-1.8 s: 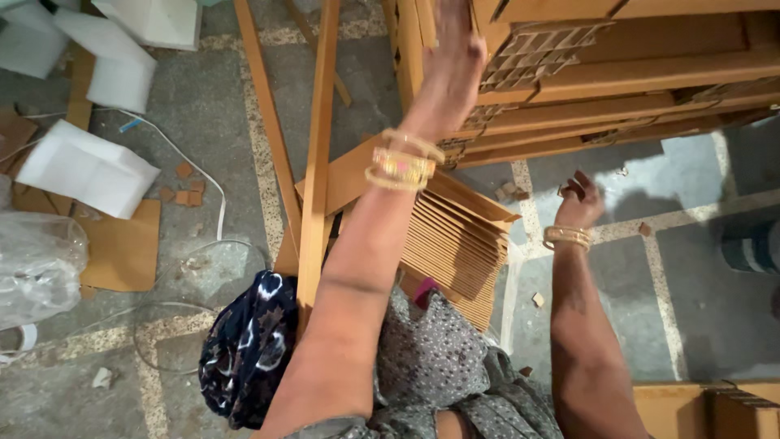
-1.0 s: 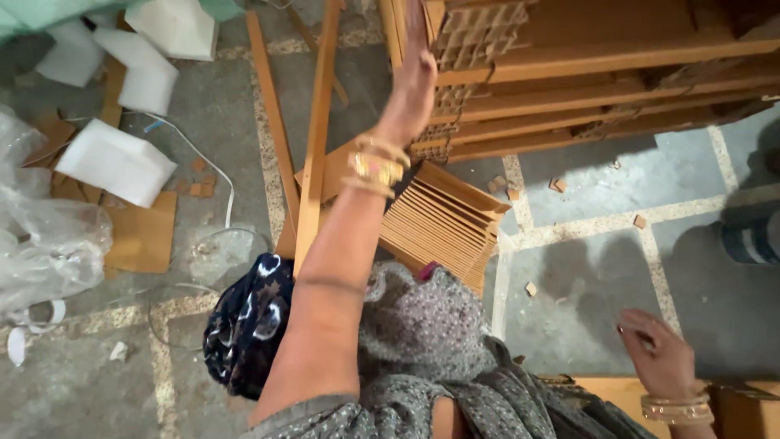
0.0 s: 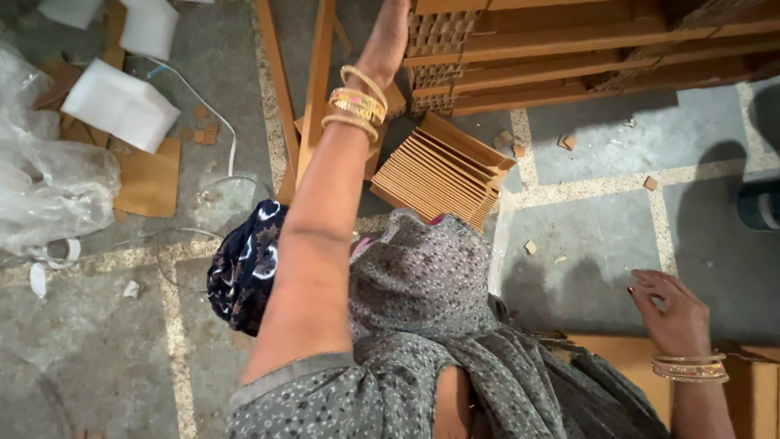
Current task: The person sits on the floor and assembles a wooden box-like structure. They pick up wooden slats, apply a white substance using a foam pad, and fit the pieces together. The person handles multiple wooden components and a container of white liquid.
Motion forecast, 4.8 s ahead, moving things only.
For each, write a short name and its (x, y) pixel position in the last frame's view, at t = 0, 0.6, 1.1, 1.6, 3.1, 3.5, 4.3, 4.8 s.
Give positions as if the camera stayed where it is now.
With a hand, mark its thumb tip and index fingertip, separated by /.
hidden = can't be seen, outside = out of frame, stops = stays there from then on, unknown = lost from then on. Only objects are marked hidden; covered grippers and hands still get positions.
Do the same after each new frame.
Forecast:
left hand: outside (361, 40)/(351, 26) (333, 31)/(342, 33) (330, 41)/(348, 36) outside (368, 7)/outside (362, 5)/outside (387, 12)/outside
right hand: (634, 290)/(637, 272) (614, 199)/(623, 184) (508, 35)/(518, 26) (506, 34)/(510, 28) (664, 373)/(669, 359) (658, 376)/(668, 354) (645, 361)/(655, 338) (647, 362)/(658, 340)

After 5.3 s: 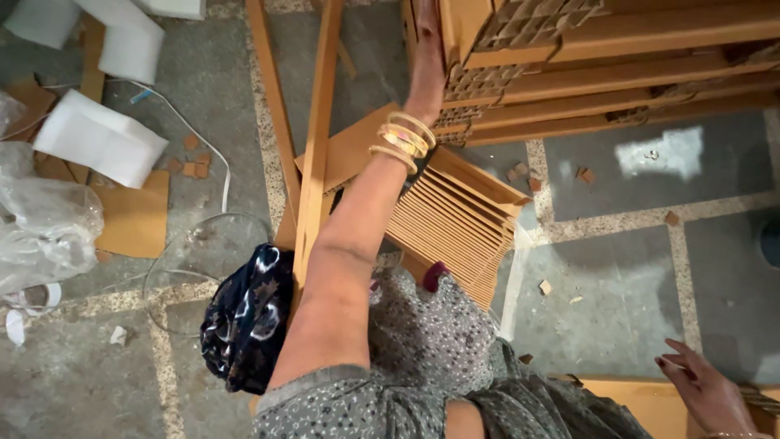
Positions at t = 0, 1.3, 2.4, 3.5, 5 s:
left hand: (426, 30)/outside (438, 69)/(444, 71) (436, 64)/(443, 54) (408, 189)/(430, 152) outside
right hand: (664, 359)/(671, 339) (558, 336)/(561, 317) (420, 193)/(423, 162) (435, 209)/(444, 141) outside/(582, 435)

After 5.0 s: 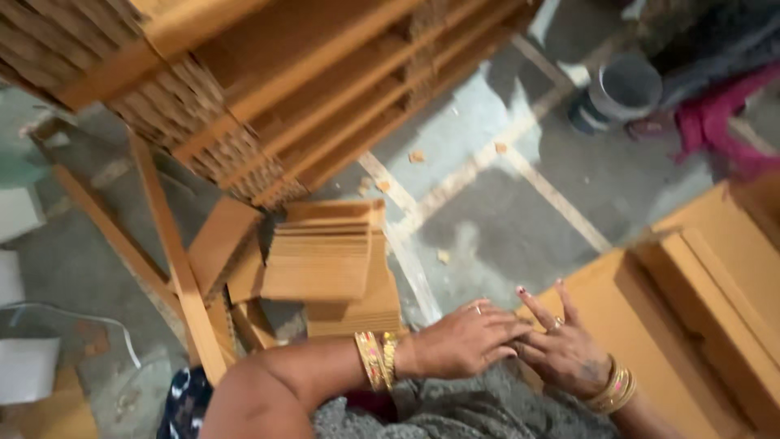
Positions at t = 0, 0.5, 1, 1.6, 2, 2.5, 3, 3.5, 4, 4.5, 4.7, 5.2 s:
bundle of brown cardboard angle pieces: hidden hidden hidden (352, 289) (334, 248) (562, 211) outside outside outside outside outside outside
left hand: (513, 358)/(530, 327) (520, 234)/(526, 226) (341, 191)/(334, 165) (283, 243)/(278, 240) (296, 248)/(282, 237) (524, 180)/(520, 169) outside outside outside outside outside outside
right hand: (521, 355)/(509, 339) (724, 344)/(747, 316) (604, 292)/(607, 283) (383, 242)/(381, 243) (380, 225)/(369, 226) unknown

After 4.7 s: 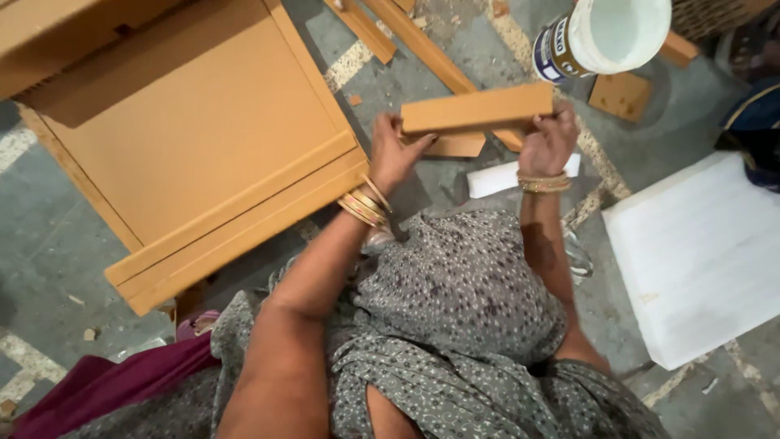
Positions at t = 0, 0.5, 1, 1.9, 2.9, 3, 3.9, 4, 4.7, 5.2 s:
short brown cardboard angle piece: (475, 110) (262, 161) (40, 151) (186, 141) (174, 161) stops
short brown cardboard angle piece: hidden hidden hidden hidden (393, 148) (371, 119) (91, 176) (112, 154) (224, 127) (228, 137)
left hand: (430, 139)/(398, 117) (324, 149)/(298, 106) (137, 124)/(91, 103) (201, 129)/(186, 133) (248, 161)/(240, 153) (270, 154)/(261, 141) (198, 85)/(173, 89) (210, 84)/(189, 88) (246, 125)/(227, 126) (251, 135)/(235, 133)
right hand: (537, 126)/(542, 119) (333, 96)/(318, 28) (111, 99)/(75, 24) (341, 80)/(328, 44) (435, 155)/(435, 115) (417, 134)/(417, 87) (228, 99)/(238, 57) (237, 103)/(241, 60) (428, 168)/(432, 142) (439, 168)/(447, 145)

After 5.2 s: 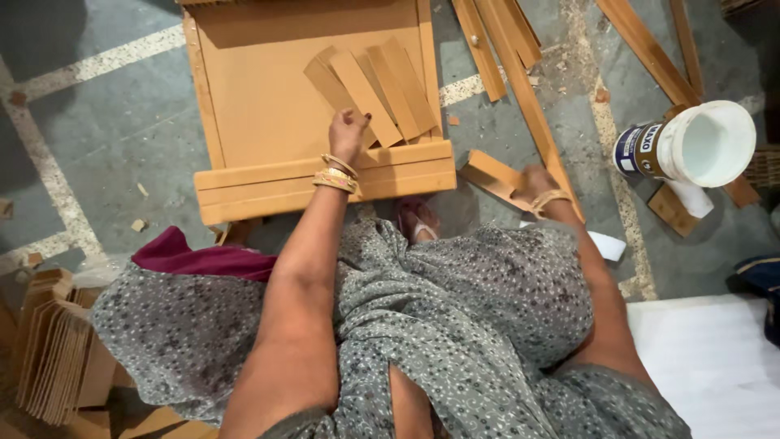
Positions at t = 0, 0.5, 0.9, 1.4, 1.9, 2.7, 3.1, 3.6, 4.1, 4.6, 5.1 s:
short brown cardboard angle piece: (497, 173) (483, 107) (447, 67) (521, 127) (564, 164) (572, 163) (578, 170) (560, 153) (543, 150) (524, 129) (434, 52)
white foam strip: (600, 245) (600, 245) (600, 245) (600, 245) (600, 245) (556, 252) (565, 261) (749, 162) (764, 213) (745, 148) outside
left hand: (370, 114)/(354, 108) (470, 124)/(456, 95) (451, 77)/(427, 63) (503, 126)/(501, 99) (529, 177)/(537, 166) (500, 169)/(506, 170) (504, 176)/(512, 175) (493, 158)/(503, 153) (481, 155)/(487, 154) (465, 139)/(473, 140) (403, 104)/(410, 83)
right hand: (513, 198)/(525, 181) (478, 142)/(474, 108) (450, 87)/(457, 54) (540, 119)/(546, 102) (620, 177)/(619, 171) (549, 247)/(579, 257) (560, 246)/(562, 257) (719, 153)/(753, 156) (769, 201)/(751, 200) (752, 148)/(732, 146) outside

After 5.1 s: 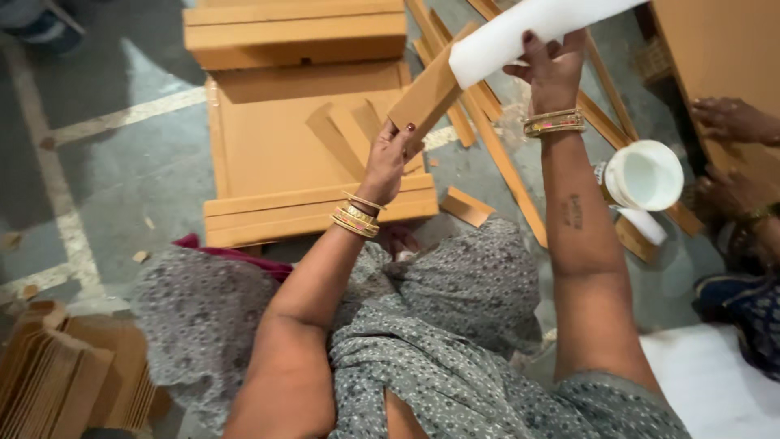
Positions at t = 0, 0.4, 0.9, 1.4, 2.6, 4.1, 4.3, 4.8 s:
short brown cardboard angle piece: (433, 93) (381, 84) (399, 79) (388, 92) (391, 125) (362, 87) stops
white foam strip: (542, 24) (462, 21) outside (477, 15) (444, 73) (408, 115) (437, 72) (400, 129)
left hand: (409, 130)/(413, 116) (390, 129)/(382, 104) (387, 132)/(383, 108) (385, 137)/(381, 112) (377, 152)/(375, 114) (341, 123)/(348, 117) stops
right hand: (527, 35)/(553, 10) (413, 81)/(420, 67) (454, 25)/(466, 15) (424, 55)/(435, 41) (413, 110)/(398, 87) (372, 121)/(370, 98) (390, 92)/(394, 74) (380, 152)/(365, 115)

